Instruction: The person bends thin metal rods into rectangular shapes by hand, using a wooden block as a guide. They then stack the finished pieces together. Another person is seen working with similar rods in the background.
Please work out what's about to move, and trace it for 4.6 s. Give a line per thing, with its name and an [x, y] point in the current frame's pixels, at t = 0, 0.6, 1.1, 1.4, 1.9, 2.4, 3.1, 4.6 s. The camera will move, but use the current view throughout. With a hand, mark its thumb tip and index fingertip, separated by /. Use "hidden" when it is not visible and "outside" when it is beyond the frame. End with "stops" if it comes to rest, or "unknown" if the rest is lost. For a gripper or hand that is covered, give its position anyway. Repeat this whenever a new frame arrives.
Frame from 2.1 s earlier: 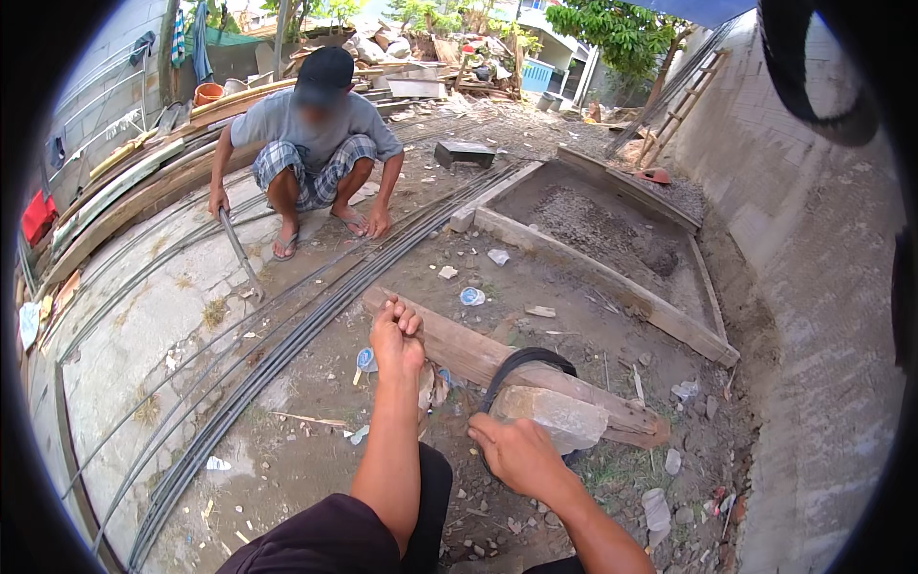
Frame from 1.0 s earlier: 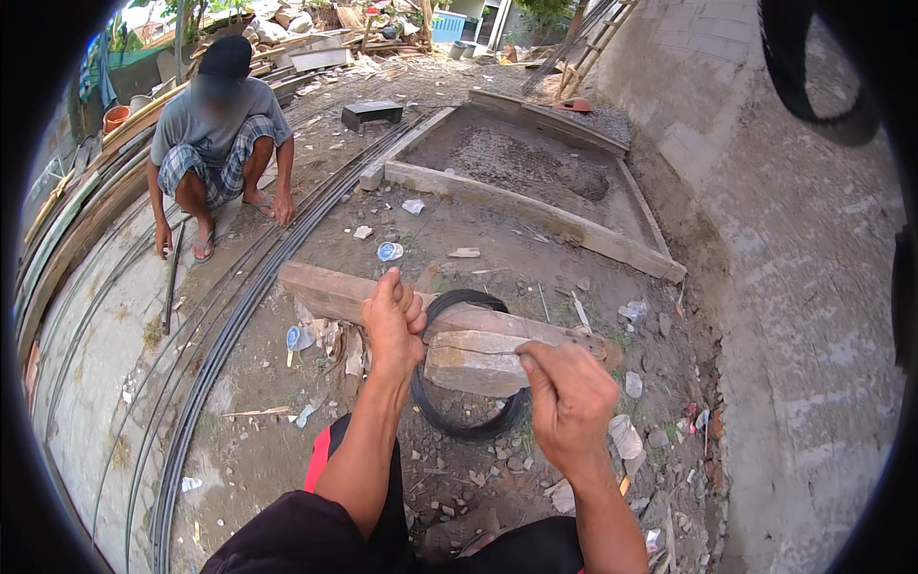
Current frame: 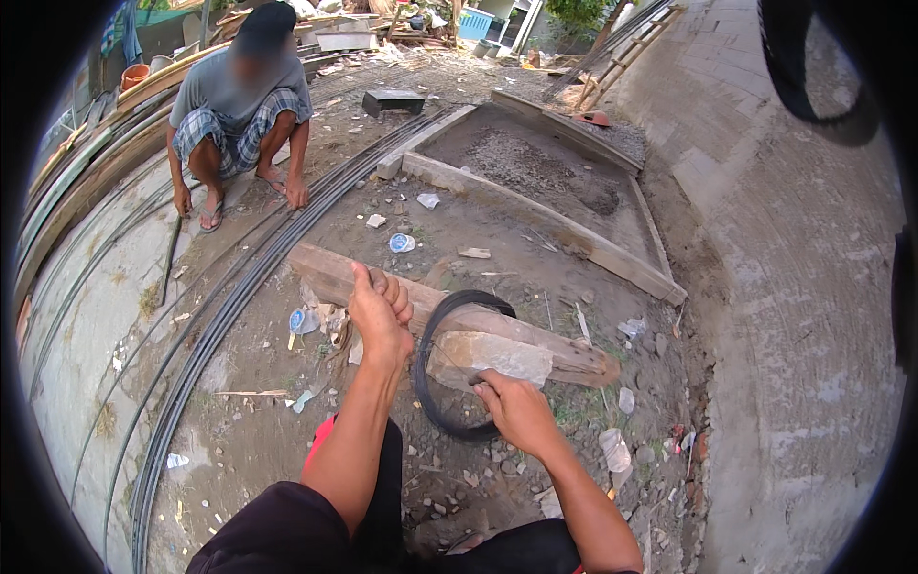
thin black wire piece: [442, 363] [445, 360] [471, 361] [465, 362] [456, 363] [488, 346] [466, 366] hidden
left hand: [355, 259]/[380, 291] [356, 255]/[387, 288] [415, 262]/[438, 302] [437, 265]/[455, 313] [357, 254]/[385, 293] [423, 275]/[441, 297] [376, 259]/[368, 289] [264, 213]/[279, 208]
right hand: [482, 390]/[482, 380] [483, 392]/[485, 386] [505, 378]/[504, 369] [461, 437]/[467, 439] [490, 396]/[490, 405] [531, 370]/[530, 366] [520, 406]/[518, 404] [498, 260]/[486, 223]

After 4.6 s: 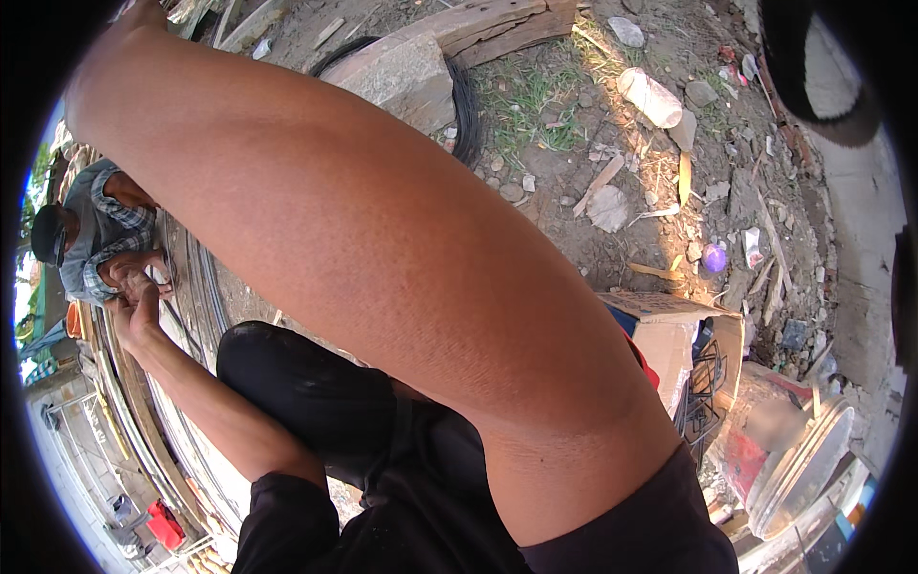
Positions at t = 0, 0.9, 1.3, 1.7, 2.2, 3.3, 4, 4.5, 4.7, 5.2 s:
thin black wire piece: hidden [264, 261] [264, 234] [250, 210] [258, 166] [278, 201] [346, 203] [322, 242] [321, 254] hidden
left hand: [115, 285]/[110, 275] [131, 261]/[140, 275] [129, 269]/[140, 282] [140, 241]/[150, 231] [162, 225]/[170, 193] [183, 153]/[197, 188] [184, 191]/[185, 208] [163, 228]/[167, 242] [156, 245]/[161, 256] [121, 269]/[142, 235]
right hand: [66, 198]/[59, 190] [436, 232]/[438, 233] [433, 207]/[435, 211] [352, 240]/[349, 214] [300, 184]/[315, 173] [294, 175]/[321, 177] [482, 222]/[479, 226] [470, 269]/[468, 276] [472, 278]/[471, 288] [602, 145]/[589, 143]

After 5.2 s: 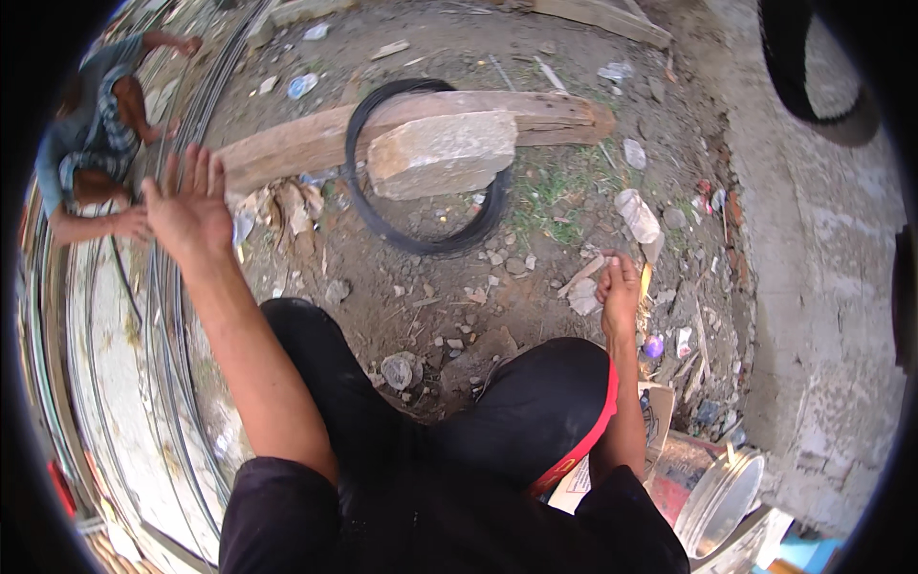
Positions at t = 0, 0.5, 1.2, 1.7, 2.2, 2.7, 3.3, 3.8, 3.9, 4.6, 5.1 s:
thin black wire piece: hidden hidden hidden hidden [812, 227] outside [418, 14] [399, 49] [435, 62] [482, 142] [538, 145]
left hand: [144, 178]/[179, 152] [170, 164]/[212, 132] [334, 157]/[336, 168] [388, 172]/[397, 181] [345, 159]/[332, 174] outside/[409, 8] [149, 113]/[182, 130] [367, 81]/[357, 107] [374, 84]/[367, 111] [476, 137]/[478, 156] [534, 177]/[527, 194]
right hand: [614, 260]/[605, 254] [477, 230]/[478, 215] [420, 227]/[427, 222] [358, 230]/[385, 218] unknown

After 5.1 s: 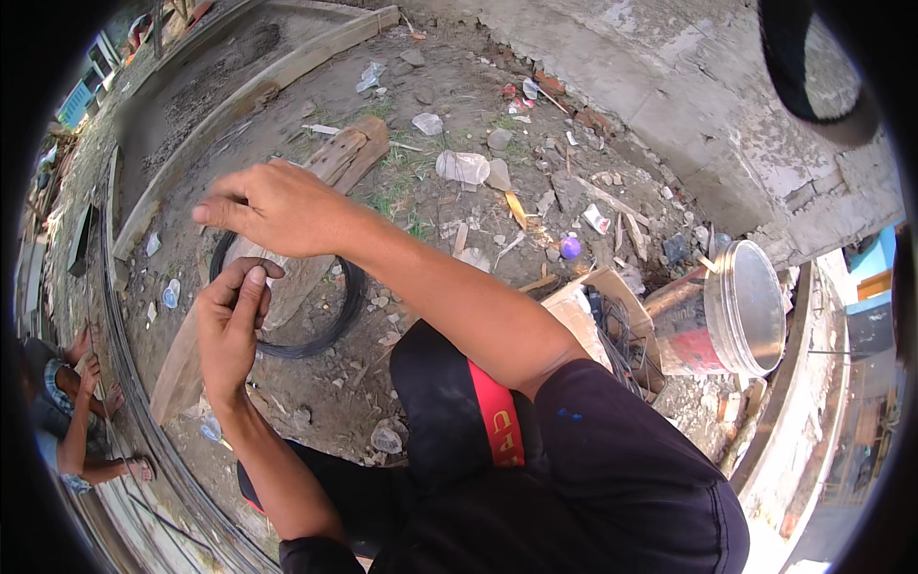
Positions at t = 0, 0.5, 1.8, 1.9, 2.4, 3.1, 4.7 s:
thin black wire piece: [241, 253] [240, 259] [194, 332] [196, 327] [211, 320] [230, 367] [212, 266]
left hand: [262, 268]/[278, 276] [270, 264]/[294, 277] [134, 330]/[136, 321] [139, 319]/[142, 310] [136, 304]/[139, 293] [129, 326]/[132, 315] [142, 291]/[169, 328]
right hand: [193, 220]/[216, 222] [191, 159]/[183, 211] [314, 243]/[291, 224] [295, 255]/[274, 238] [290, 302]/[287, 299] [269, 309]/[274, 299] [258, 254]/[261, 244]

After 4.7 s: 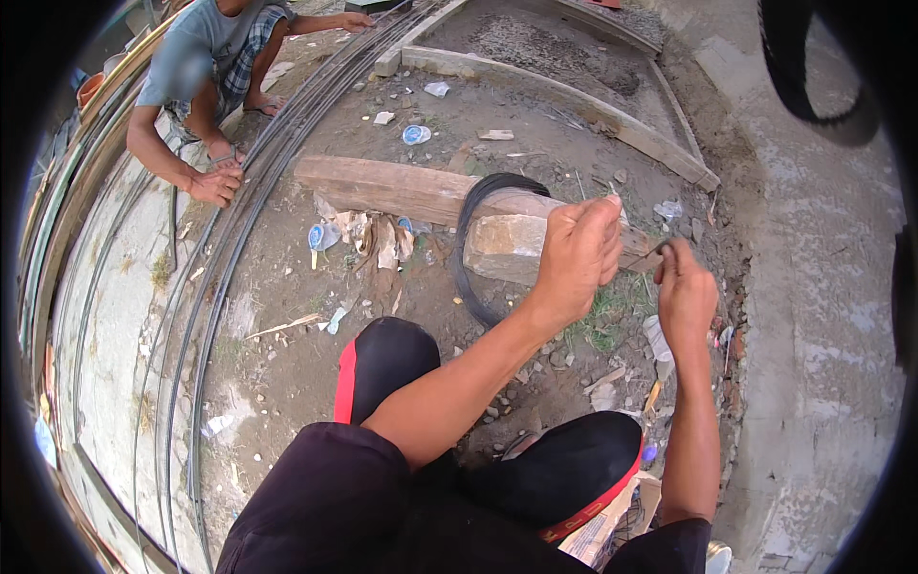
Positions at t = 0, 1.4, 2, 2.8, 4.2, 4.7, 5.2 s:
thin black wire piece: [640, 258] [546, 276] [531, 289] [555, 260] [458, 312] [671, 324] hidden
left hand: [606, 191]/[584, 232] [466, 122]/[495, 184] [451, 123]/[496, 173] [450, 144]/[488, 160] [275, 138]/[272, 166] [433, 101]/[452, 120] [479, 117]/[487, 130]
right hand: [641, 283]/[643, 279] [568, 327]/[582, 336] [545, 339]/[549, 332] [598, 318]/[598, 316] [581, 409]/[579, 395] [700, 346]/[689, 333] [605, 401]/[603, 398]

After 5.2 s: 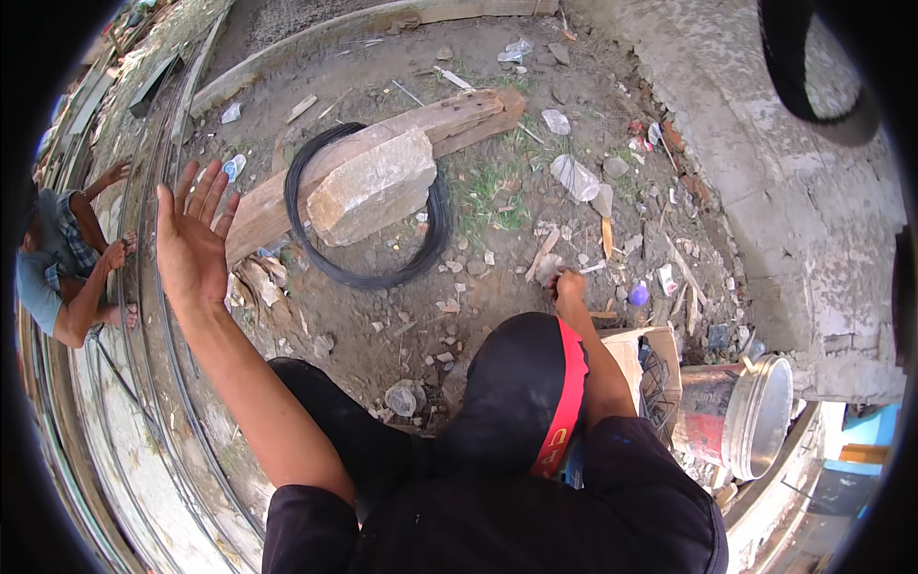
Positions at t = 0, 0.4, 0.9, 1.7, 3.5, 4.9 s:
thin black wire piece: hidden hidden hidden [319, 109] [407, 213] [389, 127]
left hand: [166, 178]/[205, 159] [167, 180]/[200, 165] [131, 228]/[157, 204] [283, 166]/[332, 153] [139, 65]/[234, 106] [342, 151]/[358, 167]
right hand: [567, 271]/[564, 268] [505, 234]/[510, 223] [383, 263]/[385, 257] [331, 103]/[327, 102] unknown

